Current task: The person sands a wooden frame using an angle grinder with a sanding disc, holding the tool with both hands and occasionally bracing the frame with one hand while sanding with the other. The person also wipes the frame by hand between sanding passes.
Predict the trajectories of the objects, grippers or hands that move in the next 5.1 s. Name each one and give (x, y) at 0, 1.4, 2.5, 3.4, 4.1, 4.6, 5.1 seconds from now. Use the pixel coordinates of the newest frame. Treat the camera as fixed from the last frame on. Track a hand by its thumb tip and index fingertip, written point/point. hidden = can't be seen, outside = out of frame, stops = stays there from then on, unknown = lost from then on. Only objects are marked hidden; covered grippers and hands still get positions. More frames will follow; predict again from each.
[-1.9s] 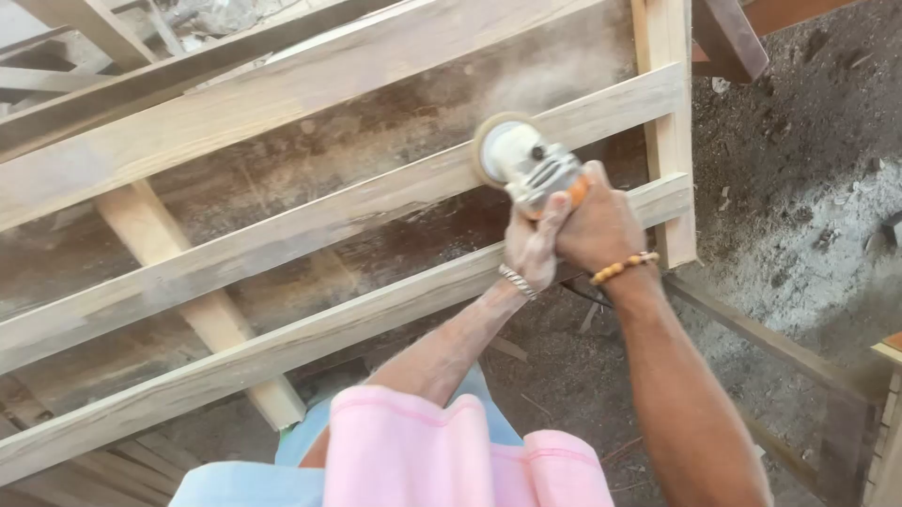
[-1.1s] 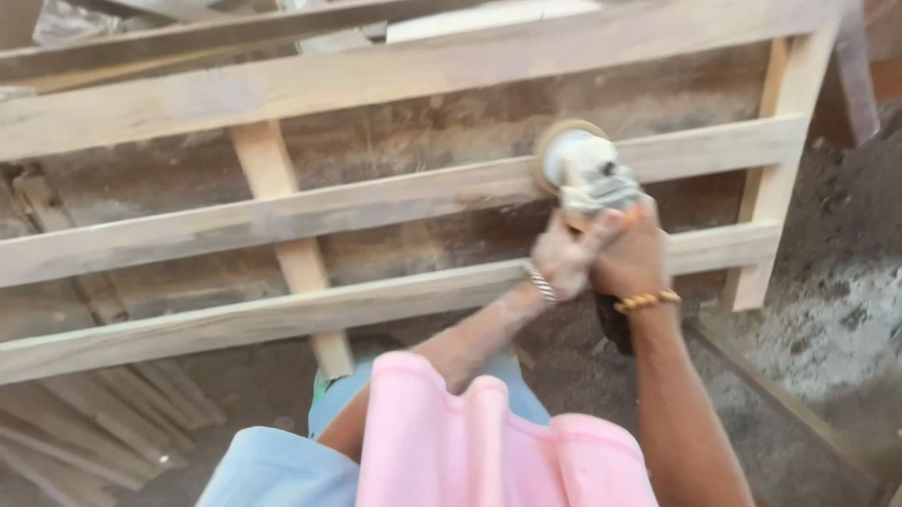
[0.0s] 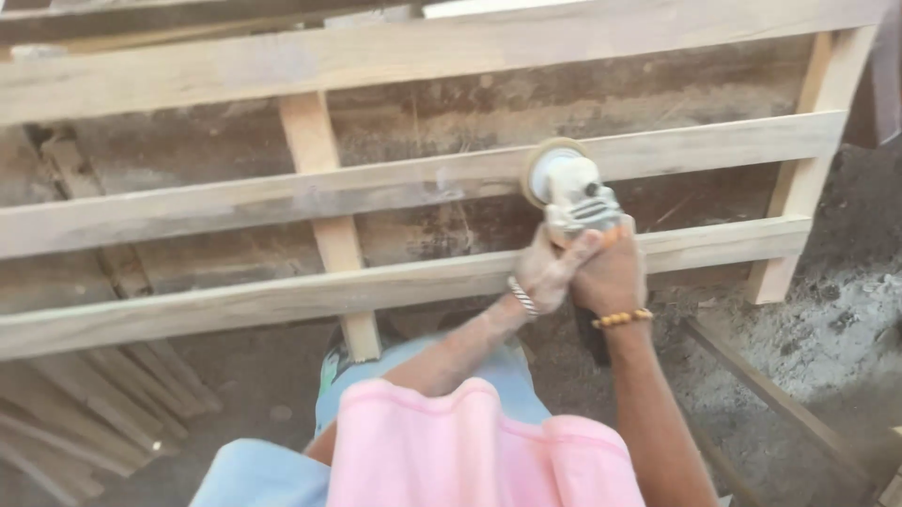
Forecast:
angle grinder with sanding disc: (582, 208) (370, 210) (540, 204) (355, 220) (366, 204) (427, 197) (279, 218)
left hand: (590, 237)/(573, 224) (373, 233)/(393, 213) (552, 229)/(527, 225) (360, 239)/(379, 215) (367, 226)/(389, 205) (424, 221)/(431, 211) (279, 238)/(303, 213)
right hand: (544, 228)/(563, 214) (357, 239)/(386, 231) (495, 234)/(518, 214) (333, 251)/(373, 228) (359, 230)/(406, 215) (398, 225)/(424, 196) (261, 244)/(293, 224)

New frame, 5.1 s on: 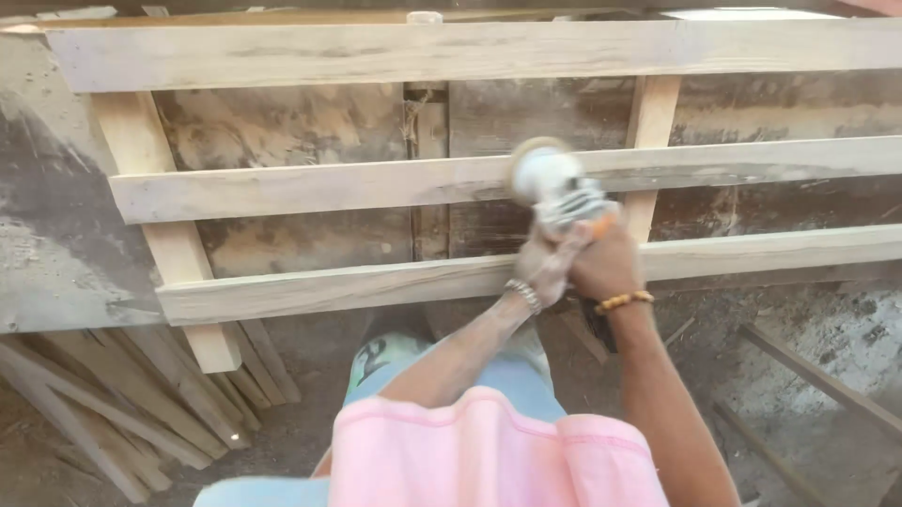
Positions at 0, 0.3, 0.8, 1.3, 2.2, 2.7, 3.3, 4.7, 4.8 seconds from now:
angle grinder with sanding disc: (567, 204) (485, 221) (637, 222) (580, 224) (620, 225) (575, 225) (502, 216) (382, 215) (380, 223)
left hand: (590, 224)/(576, 202) (505, 237)/(513, 217) (651, 243)/(627, 219) (589, 245)/(589, 224) (623, 248)/(613, 241) (579, 247)/(551, 246) (514, 245)/(498, 231) (381, 236)/(404, 218) (384, 244)/(397, 220)
right hand: (549, 227)/(567, 211) (491, 236)/(521, 222) (620, 241)/(661, 233) (584, 255)/(610, 244) (593, 243)/(600, 240) (524, 247)/(551, 239) (482, 241)/(510, 229) (386, 244)/(414, 229) (371, 252)/(395, 232)

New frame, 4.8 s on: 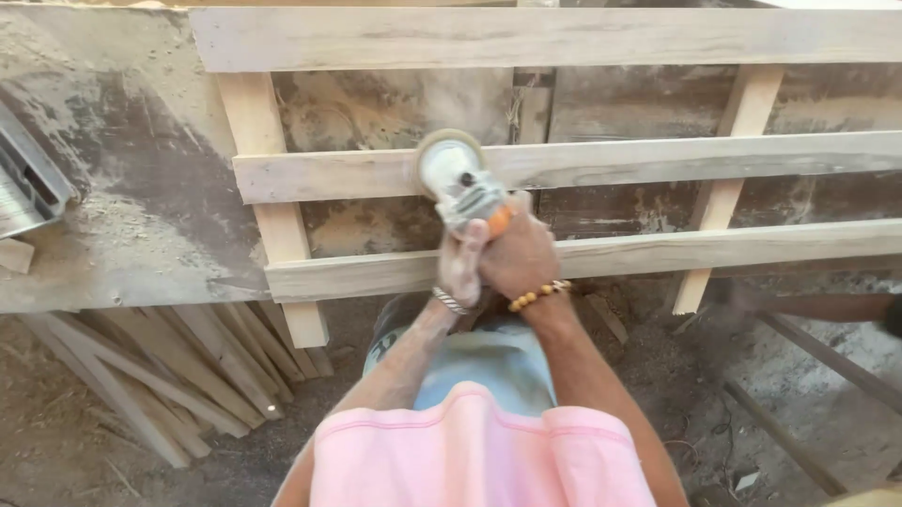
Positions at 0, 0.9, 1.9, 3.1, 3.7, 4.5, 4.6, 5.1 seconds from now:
angle grinder with sanding disc: (471, 203) (464, 198) (488, 204) (411, 183) (335, 193) (346, 192) (304, 199) (404, 204)
left hand: (479, 223)/(485, 200) (467, 221)/(478, 202) (502, 228)/(497, 209) (414, 209)/(431, 192) (327, 210)/(355, 184) (362, 209)/(376, 195) (320, 216)/(348, 195) (411, 230)/(427, 203)
right hand: (463, 231)/(483, 212) (456, 226)/(486, 207) (458, 241)/(474, 218) (396, 224)/(425, 206) (327, 228)/(358, 200) (307, 247)/(349, 218) (285, 239)/(328, 211) (390, 240)/(412, 225)

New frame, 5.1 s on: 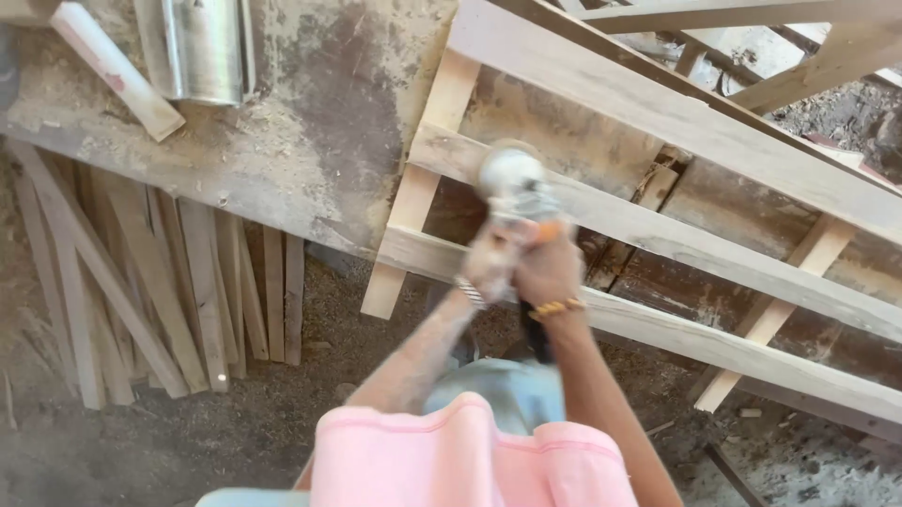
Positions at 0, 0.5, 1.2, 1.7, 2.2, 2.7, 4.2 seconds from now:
angle grinder with sanding disc: (523, 206) (632, 246) (663, 241) (785, 279) (670, 141) (524, 80) (536, 110)
left hand: (532, 228)/(532, 213) (643, 263)/(616, 251) (674, 259)/(649, 235) (801, 297)/(723, 288) (687, 154)/(652, 158) (532, 91)/(517, 100) (550, 124)/(534, 123)
right hand: (501, 231)/(517, 226) (607, 266)/(622, 256) (643, 258)/(669, 253) (760, 284)/(770, 272) (642, 166)/(677, 170) (483, 107)/(514, 102) (493, 126)/(515, 119)

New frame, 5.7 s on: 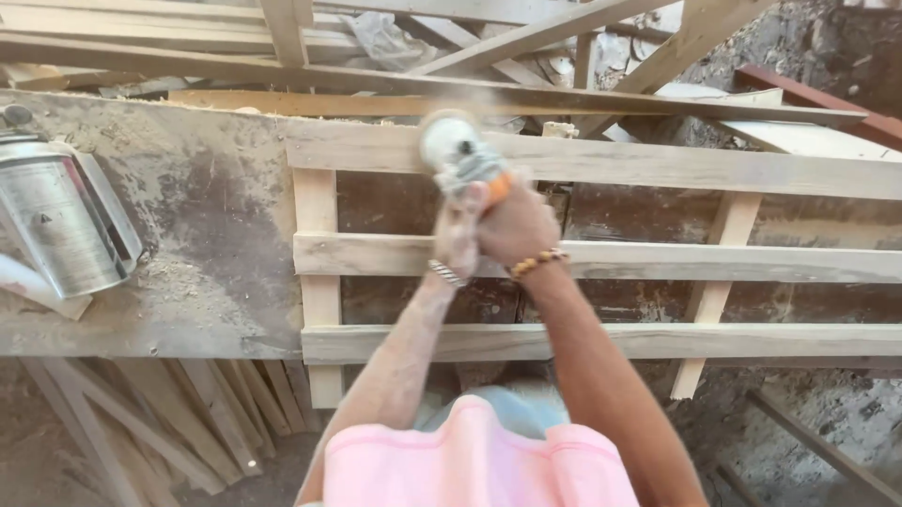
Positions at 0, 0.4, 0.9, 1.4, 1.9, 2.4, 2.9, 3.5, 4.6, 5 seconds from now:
angle grinder with sanding disc: (471, 170) (595, 185) (446, 166) (542, 176) (668, 208) (645, 205) (609, 198) (548, 179) (663, 192) (684, 185)
left hand: (472, 188)/(487, 169) (609, 201)/(567, 213) (444, 184)/(454, 165) (531, 213)/(526, 196) (677, 216)/(649, 213) (644, 225)/(614, 224) (609, 210)/(605, 195) (536, 204)/(541, 196) (681, 206)/(669, 203) (696, 209)/(680, 201)
right hand: (458, 204)/(495, 198) (560, 200)/(589, 199) (440, 193)/(466, 195) (527, 202)/(551, 208) (646, 227)/(678, 223) (626, 217)/(650, 215) (604, 214)/(638, 217) (554, 202)/(560, 214) (664, 219)/(664, 218) (694, 204)/(694, 203)

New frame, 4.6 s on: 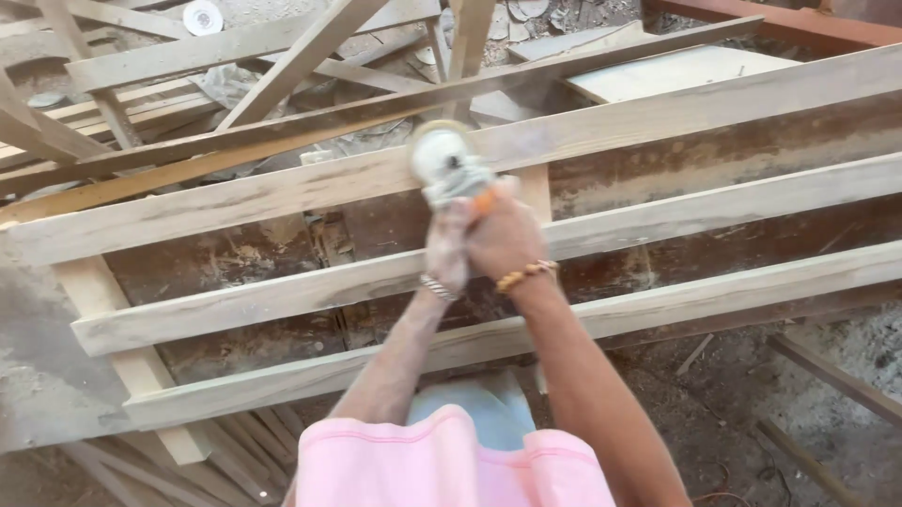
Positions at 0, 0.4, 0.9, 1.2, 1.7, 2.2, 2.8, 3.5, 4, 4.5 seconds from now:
angle grinder with sanding disc: (458, 182) (488, 163) (593, 171) (552, 173) (505, 189) (606, 169) (416, 192) (599, 170) (658, 161) (771, 200)
left hand: (465, 201)/(483, 187) (512, 186)/(515, 172) (605, 189)/(582, 183) (565, 193)/(555, 192) (508, 208)/(519, 196) (617, 190)/(581, 195) (424, 210)/(450, 190) (610, 193)/(607, 179) (656, 187)/(634, 186) (691, 249)/(645, 198)
right hand: (469, 214)/(481, 207) (488, 189)/(501, 184) (558, 201)/(602, 191) (532, 205)/(561, 194) (498, 213)/(535, 203) (571, 193)/(619, 189) (431, 208)/(464, 189) (585, 201)/(623, 187) (629, 193)/(658, 186) (731, 227)/(764, 195)

